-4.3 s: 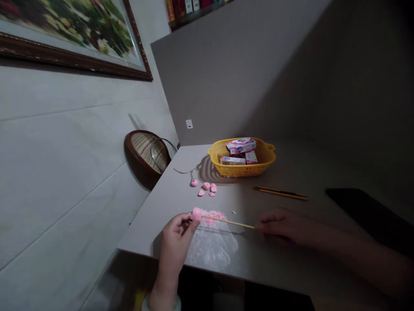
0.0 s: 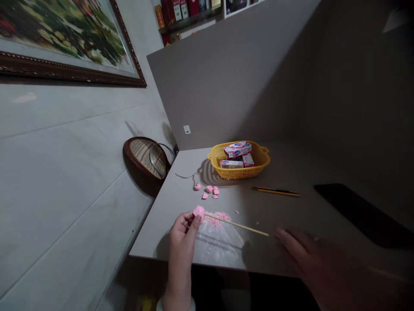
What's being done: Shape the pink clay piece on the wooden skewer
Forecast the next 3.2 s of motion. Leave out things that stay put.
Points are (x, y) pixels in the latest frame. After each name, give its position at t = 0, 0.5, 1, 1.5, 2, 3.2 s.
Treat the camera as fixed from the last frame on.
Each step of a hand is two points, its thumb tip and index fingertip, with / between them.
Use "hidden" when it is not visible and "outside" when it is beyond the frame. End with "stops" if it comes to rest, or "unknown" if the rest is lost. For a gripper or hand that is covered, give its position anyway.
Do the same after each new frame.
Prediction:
rounded pink clay piece: (199, 213) (200, 214) (201, 215) (198, 213) (201, 215) (184, 211)
long wooden skewer: (254, 231) (253, 235) (251, 245) (246, 254) (245, 257) hidden
left hand: (200, 215)/(197, 215) (201, 216)/(197, 216) (201, 217)/(197, 217) (198, 216)/(195, 215) (201, 218)/(197, 218) (187, 214)/(184, 214)
right hand: (286, 253)/(270, 243) (276, 255)/(270, 254) (272, 264)/(269, 269) (276, 254)/(262, 242) (263, 268)/(266, 291) unknown

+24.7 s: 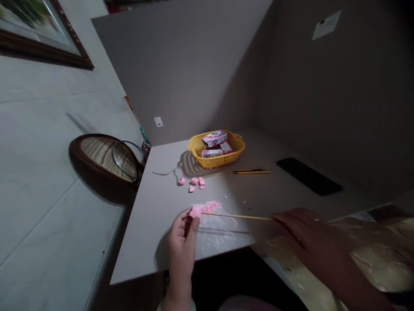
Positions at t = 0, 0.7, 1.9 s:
rounded pink clay piece: (196, 212) (185, 211) (191, 214)
long wooden skewer: (252, 218) (260, 207) (250, 208)
left hand: (198, 216)/(191, 210) (185, 212)/(182, 217) (194, 215)/(187, 217)
right hand: (279, 222)/(271, 220) (288, 210)/(278, 211) (273, 208)/(263, 206)

